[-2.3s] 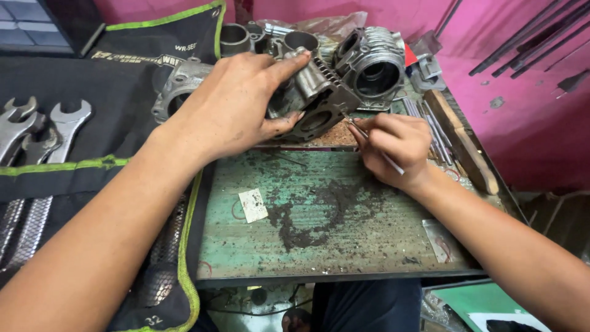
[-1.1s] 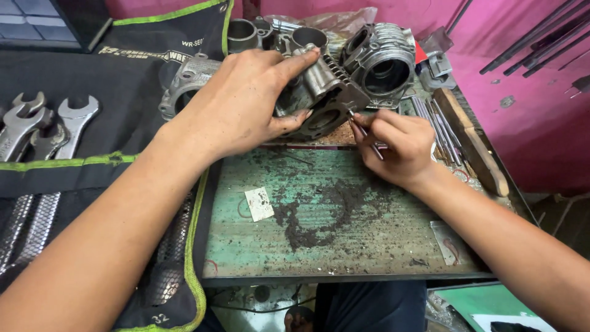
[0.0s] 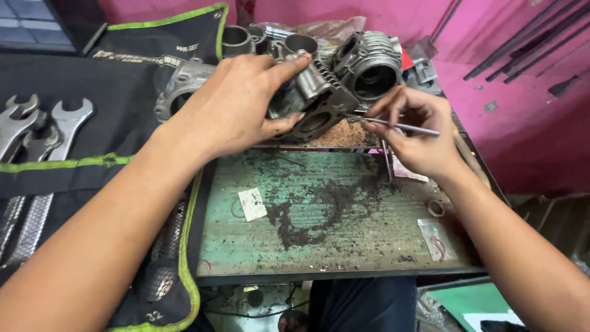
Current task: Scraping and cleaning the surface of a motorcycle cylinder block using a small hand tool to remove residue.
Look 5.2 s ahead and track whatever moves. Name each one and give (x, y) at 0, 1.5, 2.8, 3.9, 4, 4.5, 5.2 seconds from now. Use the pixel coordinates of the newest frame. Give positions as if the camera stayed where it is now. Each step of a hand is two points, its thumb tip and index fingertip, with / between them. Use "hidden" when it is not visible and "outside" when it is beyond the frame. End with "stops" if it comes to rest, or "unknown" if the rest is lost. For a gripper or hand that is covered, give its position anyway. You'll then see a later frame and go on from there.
finned motorcycle cylinder block: (308, 101) (313, 110) (312, 116) stops
thin metal scraper: (395, 124) (423, 87) (415, 107) (416, 113) (423, 110) (424, 109) (417, 117)
left hand: (298, 118)/(306, 55) (295, 140)/(323, 84) (286, 149)/(316, 92) (288, 144)/(320, 90) (286, 148)/(318, 92) (289, 147)/(312, 98) (287, 149)/(312, 97)
right hand: (367, 125)/(393, 129) (405, 85)/(427, 85) (388, 110)/(414, 121) (388, 117)/(420, 128) (403, 115)/(428, 124) (402, 113)/(428, 122) (387, 126)/(415, 133)

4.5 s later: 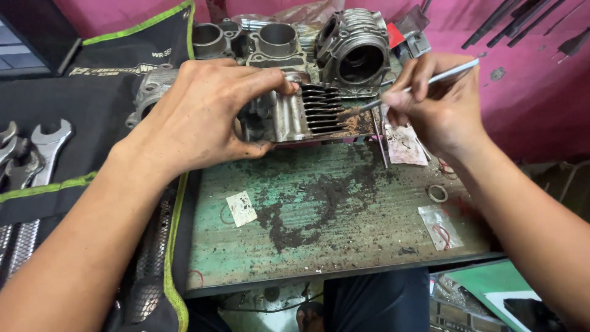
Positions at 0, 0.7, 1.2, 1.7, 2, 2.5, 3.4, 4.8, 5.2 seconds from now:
thin metal scraper: (409, 89) (401, 100) (400, 111) (410, 107) (405, 107) (400, 122) (392, 109) (368, 78) (384, 56)
left hand: (270, 147)/(285, 92) (269, 149)/(285, 91) (269, 146)/(287, 90) (270, 152)/(282, 92) (269, 150)/(285, 91) (269, 146)/(288, 93) (265, 150)/(274, 88) (262, 148)/(275, 63) (263, 148)/(273, 75)
right hand: (385, 96)/(415, 103) (369, 113)/(401, 117) (363, 118)/(400, 131) (374, 126)/(410, 127) (372, 122)/(404, 130) (400, 129)/(396, 150) (364, 123)/(392, 140) (346, 99)/(369, 100) (349, 65)/(371, 68)

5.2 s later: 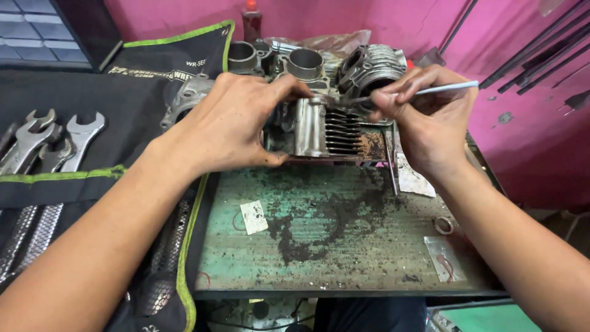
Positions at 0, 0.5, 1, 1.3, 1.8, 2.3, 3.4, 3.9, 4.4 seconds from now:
finned motorcycle cylinder block: (310, 127) (308, 125) (307, 130) (307, 129) (307, 127) (310, 146) (316, 155) (314, 157) (316, 160)
thin metal scraper: (410, 93) (409, 98) (392, 113) (393, 109) (404, 107) (408, 137) (387, 115) (384, 126) (351, 89)
left hand: (283, 162)/(304, 97) (287, 158)/(313, 91) (283, 164)/(318, 86) (283, 161)/(315, 103) (280, 163)/(284, 95) (257, 165)/(310, 92) (264, 164)/(315, 115) (273, 140)/(319, 123) (268, 159)/(320, 121)
right hand: (377, 97)/(397, 102) (371, 100)/(404, 105) (369, 122)/(401, 119) (371, 116)/(403, 114) (373, 114)/(409, 117) (360, 139)/(388, 150) (359, 116)/(394, 123) (352, 133)/(369, 141) (344, 99)/(344, 100)

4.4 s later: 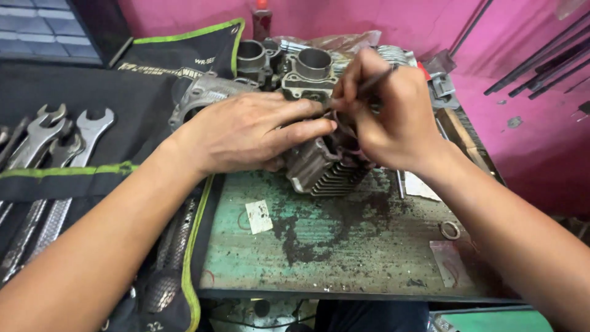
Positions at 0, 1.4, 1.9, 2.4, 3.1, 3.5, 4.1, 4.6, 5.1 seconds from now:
finned motorcycle cylinder block: (323, 161) (325, 154) (326, 133) (328, 125) (324, 123) (326, 121) (325, 120) (327, 117) (321, 119)
thin metal scraper: (361, 90) (414, 109) (407, 129) (420, 126) (445, 132) (441, 128) (418, 131) (422, 121) (424, 118)
left hand: (275, 159)/(328, 122) (278, 157)/(319, 122) (290, 168)/(319, 89) (298, 164)/(312, 89) (298, 162)/(310, 88) (297, 160)/(310, 87) (299, 160)/(309, 85) (301, 157)/(310, 83) (298, 162)/(306, 80)
right hand: (353, 101)/(354, 101) (376, 117)/(406, 131) (386, 128)/(412, 135) (395, 124)/(410, 139) (408, 127)/(431, 141) (403, 125)/(432, 135) (388, 123)/(415, 140) (391, 120)/(415, 130) (395, 115)/(417, 124)

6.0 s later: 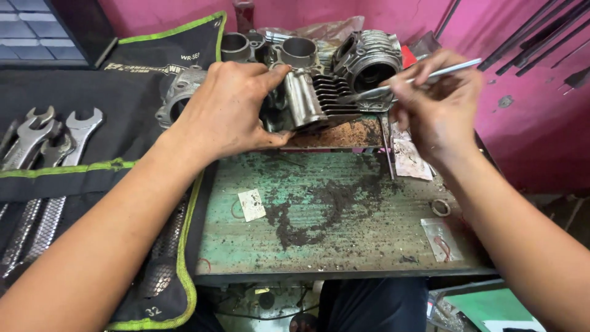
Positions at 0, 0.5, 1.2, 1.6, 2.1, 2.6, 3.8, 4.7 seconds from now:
finned motorcycle cylinder block: (304, 100) (307, 100) (307, 102) (307, 104) (307, 103) (307, 103) (307, 104) (311, 117)
thin metal scraper: (410, 81) (414, 84) (407, 88) (396, 92) (396, 91) (401, 90) (418, 104) (404, 105)
left hand: (289, 142)/(285, 61) (290, 139)/(288, 62) (293, 143)/(291, 67) (291, 144)/(290, 68) (289, 147)/(289, 67) (290, 149)/(289, 66) (287, 149)/(293, 67) (288, 147)/(303, 78)
right hand: (396, 78)/(416, 87) (387, 85)/(413, 91) (381, 91)/(403, 90) (375, 93)/(403, 92) (372, 97)/(400, 92) (376, 96)/(405, 94) (388, 119)/(397, 123) (367, 108)/(376, 121)

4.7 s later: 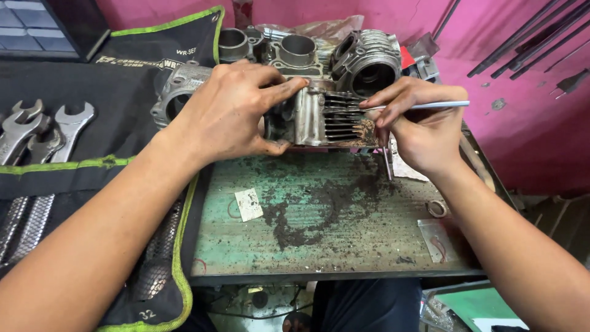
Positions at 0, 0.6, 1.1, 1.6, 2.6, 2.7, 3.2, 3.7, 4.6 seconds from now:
thin metal scraper: (406, 107) (430, 100) (404, 106) (414, 92) (427, 95) (423, 96) (404, 105) (404, 113) (400, 101)
right hand: (369, 109)/(377, 122) (392, 99)/(399, 116) (371, 103)/(382, 121) (383, 92)/(396, 103) (391, 99)/(403, 109) (389, 97)/(399, 110) (371, 100)/(382, 118) (368, 118)/(375, 134) (380, 105)/(379, 119)

